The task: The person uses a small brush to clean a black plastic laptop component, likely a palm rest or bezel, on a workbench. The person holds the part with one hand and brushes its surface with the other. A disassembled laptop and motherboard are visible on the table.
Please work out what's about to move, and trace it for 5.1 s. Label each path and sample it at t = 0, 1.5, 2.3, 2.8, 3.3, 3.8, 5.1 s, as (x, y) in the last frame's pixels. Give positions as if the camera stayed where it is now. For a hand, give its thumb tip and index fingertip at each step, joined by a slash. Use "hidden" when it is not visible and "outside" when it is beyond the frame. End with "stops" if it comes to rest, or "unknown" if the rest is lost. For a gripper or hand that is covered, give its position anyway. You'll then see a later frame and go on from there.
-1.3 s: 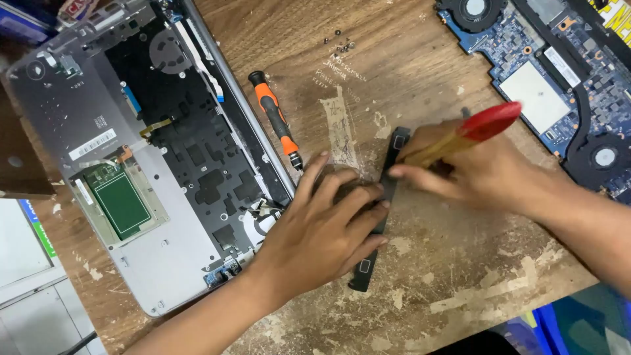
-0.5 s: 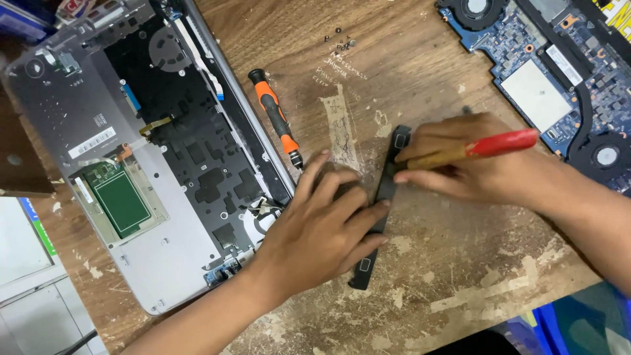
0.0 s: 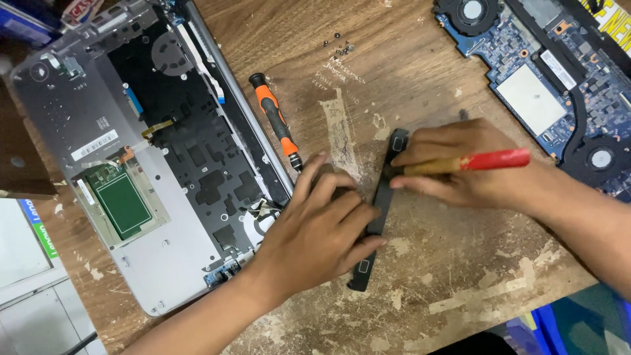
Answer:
wooden brush with red-tipped handle: (456, 165) (464, 156) (468, 167) (459, 185) (458, 183) (469, 147) (442, 137)
right hand: (395, 191)/(398, 176) (396, 169)/(403, 155) (397, 192)/(392, 176) (391, 204)/(391, 191) (391, 202)/(391, 188) (398, 171)/(399, 148) (395, 165)/(393, 149)

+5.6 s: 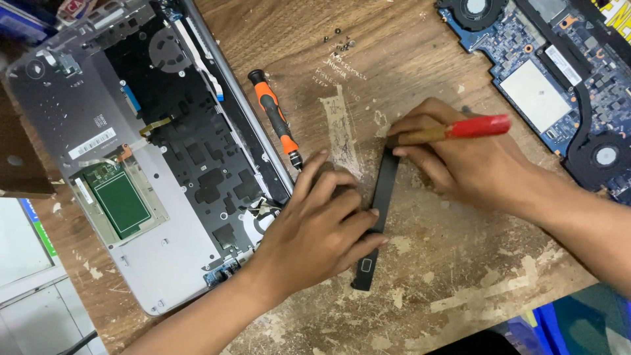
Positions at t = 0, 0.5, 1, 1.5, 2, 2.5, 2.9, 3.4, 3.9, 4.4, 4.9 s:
wooden brush with red-tipped handle: (447, 132) (434, 147) (429, 153) (427, 153) (422, 174) (440, 143) (443, 151) (432, 170) (429, 184) (441, 158) (432, 173)
right hand: (400, 152)/(398, 140) (395, 169)/(388, 154) (397, 176)/(387, 159) (396, 179)/(388, 165) (390, 189)/(380, 170) (401, 166)/(394, 149) (398, 175)/(389, 150) (390, 185)/(387, 172) (390, 200)/(378, 183) (395, 178)/(391, 156) (396, 202)/(383, 181)

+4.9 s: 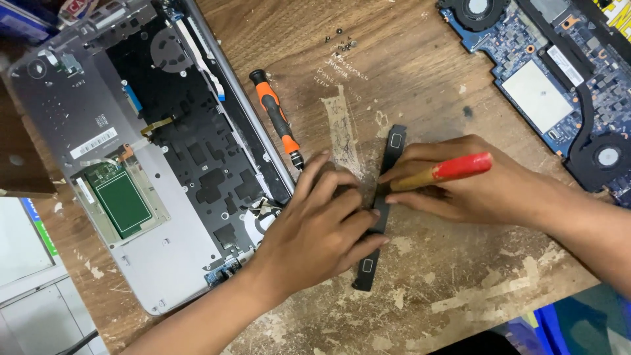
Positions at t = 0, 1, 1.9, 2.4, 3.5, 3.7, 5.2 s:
wooden brush with red-tipped handle: (434, 175) (434, 172) (437, 165) (444, 147) (455, 134) (435, 168) (443, 170)
left hand: (387, 245)/(375, 221) (389, 246)/(374, 221) (389, 245)/(374, 223) (389, 244)/(375, 224) (388, 245)/(374, 223) (389, 245)/(373, 224) (389, 243)/(372, 177)
right hand: (397, 203)/(384, 182) (396, 203)/(388, 187) (397, 198)/(390, 183) (400, 188)/(398, 173) (404, 192)/(398, 171) (395, 219)/(390, 197) (389, 198)/(383, 180)

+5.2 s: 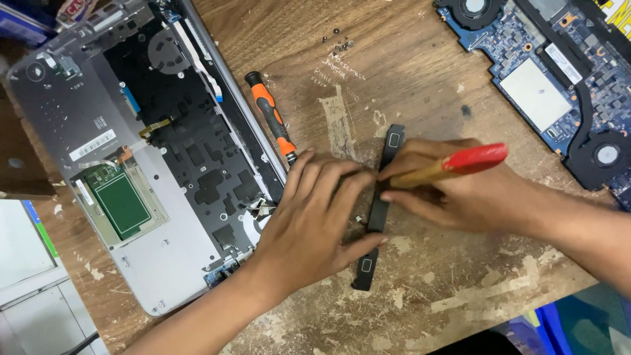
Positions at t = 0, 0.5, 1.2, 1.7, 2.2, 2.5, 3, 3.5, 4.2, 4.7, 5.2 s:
wooden brush with red-tipped handle: (442, 170) (435, 179) (452, 143) (442, 171) (438, 192) (437, 188) (431, 203) (479, 117) (452, 167) (448, 166) (440, 175)
right hand: (388, 198)/(381, 180) (387, 209)/(386, 199) (396, 183)/(393, 167) (392, 193)/(394, 185) (390, 207)/(386, 202) (385, 211)/(382, 196) (384, 225)/(384, 216) (404, 145)/(402, 123) (391, 192)/(388, 174) (391, 192)/(389, 182) (385, 202)/(386, 193)

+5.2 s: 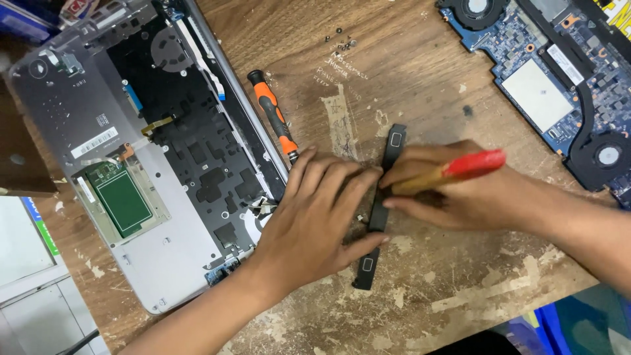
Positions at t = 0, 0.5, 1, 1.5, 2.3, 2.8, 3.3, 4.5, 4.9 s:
wooden brush with red-tipped handle: (442, 176) (428, 192) (448, 152) (469, 117) (474, 103) (464, 116) (452, 157) (443, 161) (439, 167)
left hand: (391, 242)/(374, 172) (390, 240)/(375, 170) (392, 242)/(377, 169) (391, 242)/(375, 170) (387, 244)/(381, 214) (387, 244)/(377, 214) (390, 243)/(365, 190) (391, 241)/(370, 178) (391, 241)/(371, 179)
right hand: (387, 202)/(388, 194) (386, 224)/(377, 209) (395, 195)/(387, 171) (401, 163)/(398, 141) (406, 158)/(410, 140) (400, 173)/(398, 151) (393, 190)/(391, 177) (392, 188)/(389, 165) (390, 194)/(386, 176)

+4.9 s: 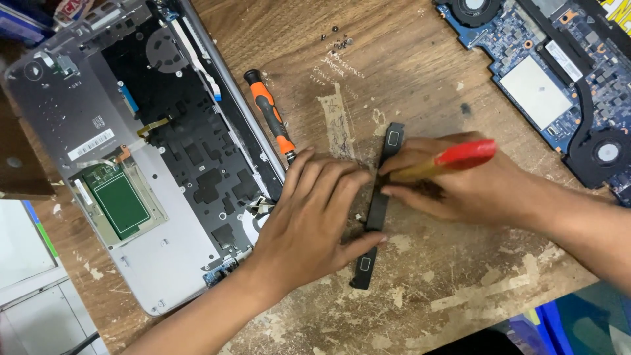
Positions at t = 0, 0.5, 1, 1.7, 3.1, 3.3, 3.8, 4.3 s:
wooden brush with red-tipped handle: (437, 166) (445, 147) (451, 144) (466, 118) (472, 118) (473, 122) (486, 106) (472, 124)
left hand: (390, 240)/(368, 178) (389, 241)/(369, 178) (389, 243)/(369, 178) (388, 241)/(368, 180) (388, 240)/(368, 180) (388, 240)/(369, 181) (385, 240)/(376, 198) (387, 241)/(374, 201)
right hand: (388, 193)/(384, 175) (392, 185)/(386, 163) (393, 178)/(388, 162) (399, 157)/(394, 135) (403, 145)/(401, 121) (404, 140)/(401, 117) (407, 129)/(404, 108) (403, 154)/(396, 127)

